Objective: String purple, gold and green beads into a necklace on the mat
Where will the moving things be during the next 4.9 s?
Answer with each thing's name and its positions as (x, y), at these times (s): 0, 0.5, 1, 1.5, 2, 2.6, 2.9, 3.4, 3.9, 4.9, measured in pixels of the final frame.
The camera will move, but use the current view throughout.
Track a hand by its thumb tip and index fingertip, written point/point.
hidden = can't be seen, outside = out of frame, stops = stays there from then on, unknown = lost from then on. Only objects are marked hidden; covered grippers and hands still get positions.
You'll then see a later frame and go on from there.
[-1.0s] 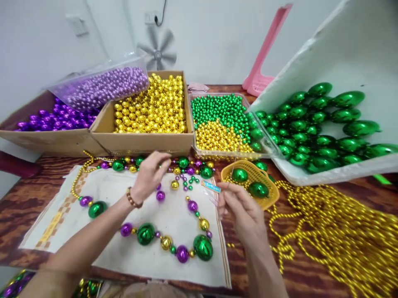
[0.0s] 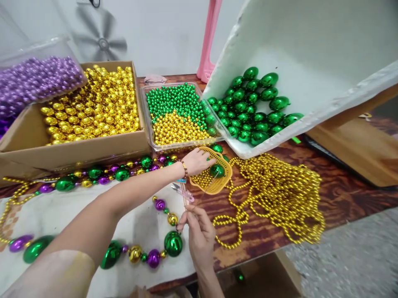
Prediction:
long beading needle: (185, 199) (173, 181) (144, 196) (145, 195) (143, 193) (138, 164) (162, 161) (158, 167) (138, 187) (132, 174)
large green bead: (210, 158) (144, 169) (122, 166) (121, 167) (122, 177) (145, 186) (166, 182) (164, 187) (147, 200) (145, 193)
small purple bead: hidden hidden hidden hidden hidden hidden hidden hidden (117, 172) (130, 181)
left hand: (207, 166)/(214, 163) (135, 160)/(147, 161) (108, 157)/(122, 159) (106, 156)/(120, 158) (111, 170)/(127, 163) (129, 184)/(138, 170) (142, 188)/(143, 189) (151, 185)/(151, 184) (114, 170)/(118, 168) (126, 177)/(133, 173)
right hand: (190, 211)/(186, 209) (172, 203)/(168, 198) (155, 212)/(149, 209) (155, 212)/(149, 209) (150, 206)/(146, 206) (150, 197)/(151, 199) (166, 195)/(168, 198) (167, 201)/(167, 205) (155, 213)/(153, 217) (150, 207)/(149, 211)

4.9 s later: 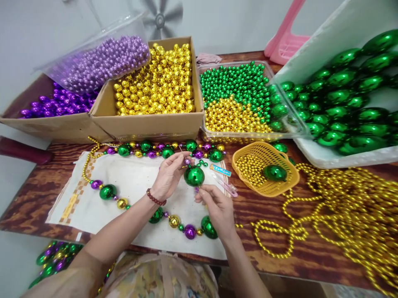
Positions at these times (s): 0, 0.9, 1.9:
long beading needle: (184, 155) (220, 153) (293, 94)
left hand: (186, 155)/(189, 154) (215, 162)/(215, 168) (211, 168)/(211, 171)
right hand: (200, 190)/(198, 192) (234, 141)/(231, 145) (265, 130)/(263, 135)

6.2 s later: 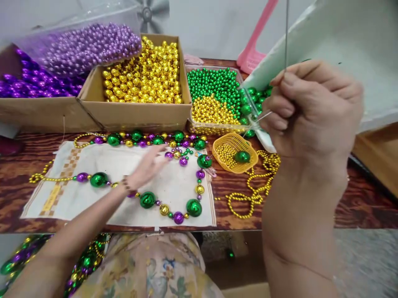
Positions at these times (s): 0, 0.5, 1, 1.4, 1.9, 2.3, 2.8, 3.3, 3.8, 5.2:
long beading needle: (287, 35) (259, 50) (236, 63) (221, 71) (207, 82) (198, 107) (182, 173) (181, 170) (183, 167) (174, 167)
large green bead: (204, 161) (204, 172) (192, 185) (194, 179) stops
medium gold bead: (177, 155) (177, 155) (177, 155) (177, 155) (177, 155) (177, 155) (177, 155) (177, 155) (179, 148) (167, 141)
left hand: (163, 158)/(164, 146) (201, 165)/(207, 164) (183, 179)/(188, 179) (169, 137)/(178, 130) (181, 149)/(181, 154) (165, 166)/(167, 167) (171, 148)/(172, 149) (176, 154)/(176, 149) (180, 152)/(179, 147) (167, 139)/(169, 134)

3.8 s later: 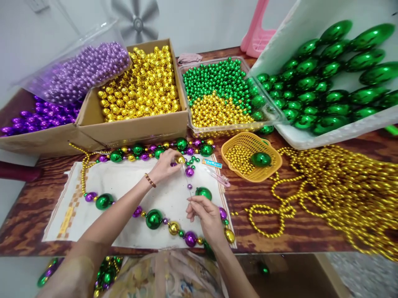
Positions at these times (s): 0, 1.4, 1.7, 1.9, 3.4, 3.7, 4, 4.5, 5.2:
long beading needle: (187, 182) (176, 183) (174, 184) (176, 184) (212, 172) (190, 172) (179, 176) (177, 180) (193, 173)
medium gold bead: (181, 160) (162, 158) (159, 163) (166, 168) (210, 187) (196, 188) (186, 190) (183, 191) (197, 190)
small green bead: hidden hidden hidden hidden hidden (181, 157) (162, 156) (162, 158) (195, 179)
medium purple bead: (190, 171) (190, 171) (190, 171) (190, 171) (190, 171) (190, 171) (190, 171) (190, 171) (178, 162)
left hand: (183, 164)/(182, 157) (160, 156)/(164, 149) (160, 164)/(163, 153) (166, 173)/(170, 161) (196, 167)/(196, 170) (181, 156)/(186, 154) (162, 155)/(166, 154) (161, 156)/(165, 154) (195, 170)/(190, 169)
right hand: (192, 201)/(188, 200) (183, 199)/(179, 199) (181, 197)/(176, 198) (180, 194)/(176, 195) (207, 197)/(205, 198) (199, 199)/(195, 199) (191, 201)/(186, 200) (190, 202)/(184, 201) (200, 200)/(197, 203)

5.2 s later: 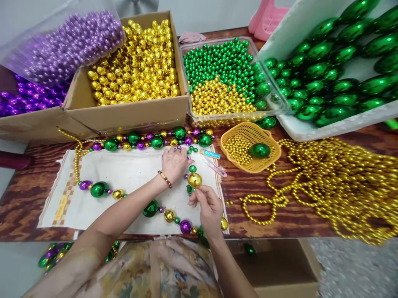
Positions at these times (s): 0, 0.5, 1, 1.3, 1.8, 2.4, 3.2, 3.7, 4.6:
long beading needle: (191, 163) (179, 161) (171, 162) (171, 163) (172, 161) (175, 169) (190, 153) (193, 149) (161, 153)
medium gold bead: (195, 180) (187, 179) (180, 181) (179, 180) (179, 176) (180, 179) (195, 182) (197, 179) (182, 180)
small green bead: (193, 169) (182, 168) (174, 169) (174, 169) (174, 166) (175, 169) (193, 174) (196, 169) (174, 170)
medium purple bead: (173, 151) (165, 142) (159, 141) (158, 141) (162, 149) (170, 159) (192, 165) (195, 159) (168, 161)
left hand: (193, 160)/(188, 159) (161, 138)/(163, 141) (155, 139)/(157, 140) (155, 139)/(157, 140) (160, 150)/(164, 140) (168, 163)/(169, 152) (204, 109)/(209, 110) (207, 102)/(214, 102) (150, 137)/(157, 140)
right hand: (197, 189)/(194, 193) (190, 191)/(187, 192) (185, 192)/(180, 193) (183, 191)/(180, 192) (183, 186)/(180, 189) (182, 186)/(182, 187) (196, 186)/(194, 189) (200, 185)/(197, 188) (187, 187)/(185, 191)

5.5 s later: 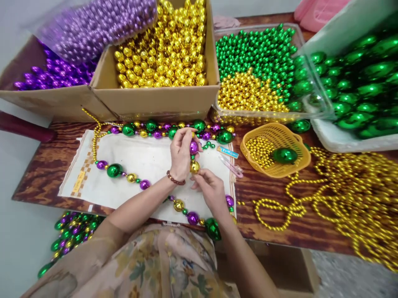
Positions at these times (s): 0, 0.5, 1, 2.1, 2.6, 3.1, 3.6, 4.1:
long beading needle: (194, 157) (211, 152) (231, 143) (316, 88) hidden hidden hidden outside
partly strung bead necklace: (163, 197) (163, 197) (160, 195) (162, 198) (164, 203) (166, 207) (170, 208) (166, 206)
large green bead: (208, 185) (208, 185) (208, 185) (199, 183) (210, 196) (231, 168) (236, 179) (215, 190)
medium gold bead: (195, 166) (188, 179) (187, 174) (186, 181) (263, 207) hidden (294, 215) (238, 189)
medium purple bead: (193, 147) (199, 167) hidden (195, 172) (231, 193) (317, 224) (291, 190) (255, 189)
small gold bead: (193, 135) hidden hidden hidden hidden hidden hidden (271, 188)
left hand: (192, 130)/(195, 132) (209, 154)/(208, 158) (203, 160)/(202, 163) (210, 161)/(206, 163) (237, 166)/(234, 167) (229, 190)/(230, 164) (239, 186)/(232, 162) (225, 179)/(222, 175)
right hand: (195, 175)/(194, 179) (209, 153)/(209, 152) (236, 136)/(237, 141) (280, 118)/(266, 127) outside/(389, 138) unknown

